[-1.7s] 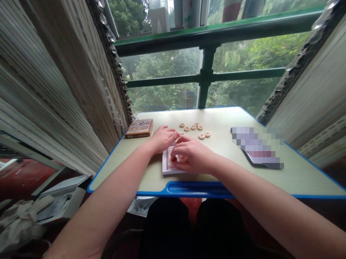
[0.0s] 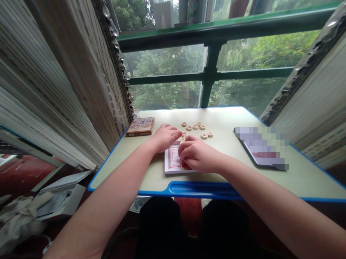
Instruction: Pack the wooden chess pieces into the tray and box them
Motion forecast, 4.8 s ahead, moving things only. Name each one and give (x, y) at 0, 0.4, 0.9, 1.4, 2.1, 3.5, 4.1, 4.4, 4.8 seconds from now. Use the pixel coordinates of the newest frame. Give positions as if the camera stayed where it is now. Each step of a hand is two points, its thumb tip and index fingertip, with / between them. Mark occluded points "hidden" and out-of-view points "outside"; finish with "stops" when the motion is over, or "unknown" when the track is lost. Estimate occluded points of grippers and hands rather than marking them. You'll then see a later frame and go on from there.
round wooden chess piece with red character: hidden hidden hidden hidden hidden (171, 131) (182, 133) (185, 135) (185, 133)
left hand: (182, 132)/(180, 136) (182, 132)/(180, 136) (181, 132)/(181, 136) (182, 133)/(182, 132) (181, 129)/(182, 131) (177, 131)/(173, 132) (185, 131)/(182, 132) (186, 133)/(183, 134) (185, 135)/(185, 130)
right hand: (187, 158)/(183, 168) (185, 159)/(184, 169) (186, 160)/(184, 169) (187, 155)/(186, 164) (194, 136)/(191, 142) (197, 131)/(192, 134) (186, 141)/(184, 134) (185, 139)/(186, 135) (187, 137)/(188, 134)

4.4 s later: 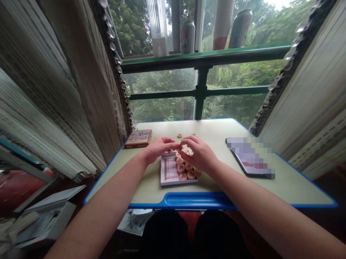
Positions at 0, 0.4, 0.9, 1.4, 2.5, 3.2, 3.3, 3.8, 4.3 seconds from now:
round wooden chess piece with red character: (179, 147) (180, 145) (179, 144) (187, 163) (187, 166) (187, 172) (187, 171) (187, 173) (191, 172)
left hand: (180, 145)/(178, 146) (179, 147)/(180, 142) (180, 148)/(180, 143) (171, 144)/(172, 143) (162, 153)/(162, 152) (162, 154)/(164, 153) stops
right hand: (179, 150)/(180, 147) (181, 148)/(182, 146) (180, 148)/(180, 146) (186, 167)/(187, 166) (185, 171)/(185, 168) (184, 179)/(182, 181) (184, 180)/(182, 182) (183, 180)/(181, 180) (188, 176)/(186, 181)

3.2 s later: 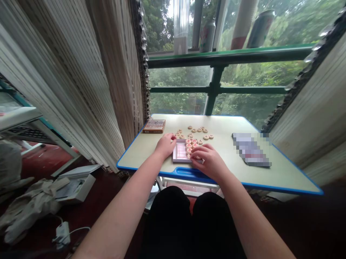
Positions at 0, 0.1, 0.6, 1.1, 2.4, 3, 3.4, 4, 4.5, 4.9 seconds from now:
round wooden chess piece with red character: (195, 155) (194, 155) (194, 156) (198, 155) (203, 158) stops
round wooden chess piece with black character: hidden hidden hidden hidden hidden hidden hidden (191, 136) (191, 129) (190, 128)
left hand: (175, 140)/(176, 139) (175, 140)/(176, 139) (175, 139)/(177, 139) (175, 140)/(177, 140) (175, 126)/(180, 128) (179, 128)/(186, 127) (181, 131)/(187, 133) (178, 132)/(184, 134) (186, 131)/(187, 129) (191, 131)/(189, 128)
right hand: (192, 158)/(191, 159) (192, 158)/(190, 159) (192, 158)/(190, 158) (196, 154)/(194, 158) (201, 131)/(198, 128) (195, 128)/(190, 125) (194, 129)/(190, 127) (194, 133)/(192, 132) (191, 129)/(191, 128) (192, 126)/(191, 126)

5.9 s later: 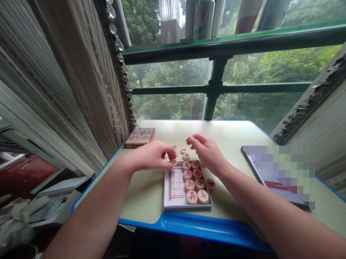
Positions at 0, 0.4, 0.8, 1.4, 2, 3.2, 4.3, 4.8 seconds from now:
round wooden chess piece with black character: (174, 162) (170, 165) (169, 164) (170, 168) (172, 179) stops
left hand: (174, 165)/(175, 161) (170, 170)/(169, 164) (173, 171)/(172, 168) (171, 171)/(173, 170) (177, 173)/(176, 170) (163, 144)/(171, 142) (166, 148)/(175, 145) (169, 149)/(175, 147)
right hand: (188, 136)/(186, 142) (188, 138)/(186, 144) (189, 137)/(187, 144) (191, 138)/(189, 144) (195, 138)/(190, 137) (202, 142)/(199, 138) (200, 148)/(188, 149) (194, 146)/(190, 147)

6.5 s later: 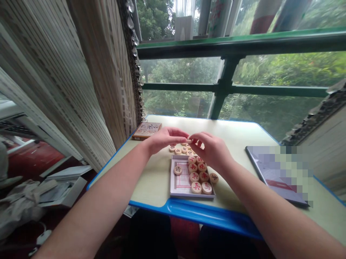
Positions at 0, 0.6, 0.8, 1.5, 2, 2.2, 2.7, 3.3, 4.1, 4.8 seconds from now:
round wooden chess piece with black character: (178, 170) (178, 170) (178, 170) (178, 170) (178, 170) (178, 170) (178, 170) (178, 170) (178, 171) (178, 160)
round wooden chess piece with black character: (189, 140) (188, 140) (185, 142) (181, 153) (177, 158) (177, 160) (176, 161) (176, 160) (175, 161) hidden
left hand: (188, 142)/(189, 138) (187, 145)/(187, 138) (185, 147)/(187, 139) (181, 137)/(177, 141) (178, 153)/(171, 155) (177, 154)/(171, 156) stops
right hand: (191, 143)/(189, 141) (189, 143)/(187, 139) (187, 144)/(185, 142) (181, 156)/(181, 152) (178, 161)/(176, 159) (180, 161)/(180, 165) (177, 162)/(175, 164) (178, 159)/(174, 162) (178, 173)/(179, 169) (174, 163)/(181, 159)

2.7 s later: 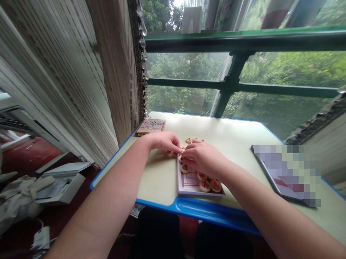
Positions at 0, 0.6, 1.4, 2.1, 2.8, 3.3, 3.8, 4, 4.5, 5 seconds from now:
round wooden chess piece with black character: (184, 168) (184, 168) (185, 168) (183, 157) stops
round wooden chess piece with black character: hidden hidden hidden hidden hidden hidden hidden (179, 146) (178, 142) (183, 138)
left hand: (182, 154)/(178, 155) (182, 154)/(177, 155) (182, 153)/(177, 154) (183, 154)/(177, 155) (184, 153)/(177, 156) (183, 152)/(177, 155) (186, 154)/(180, 155) (185, 141)/(181, 143) (176, 148)/(184, 144) (187, 144)/(188, 134)
right hand: (185, 159)/(182, 161) (185, 157)/(181, 160) (186, 171)/(186, 166) (181, 160)/(188, 156) (185, 158)/(185, 158) (201, 141)/(195, 141) (211, 139)/(204, 139) (213, 137)/(207, 136) (217, 139)/(212, 140) (214, 144)/(214, 144)

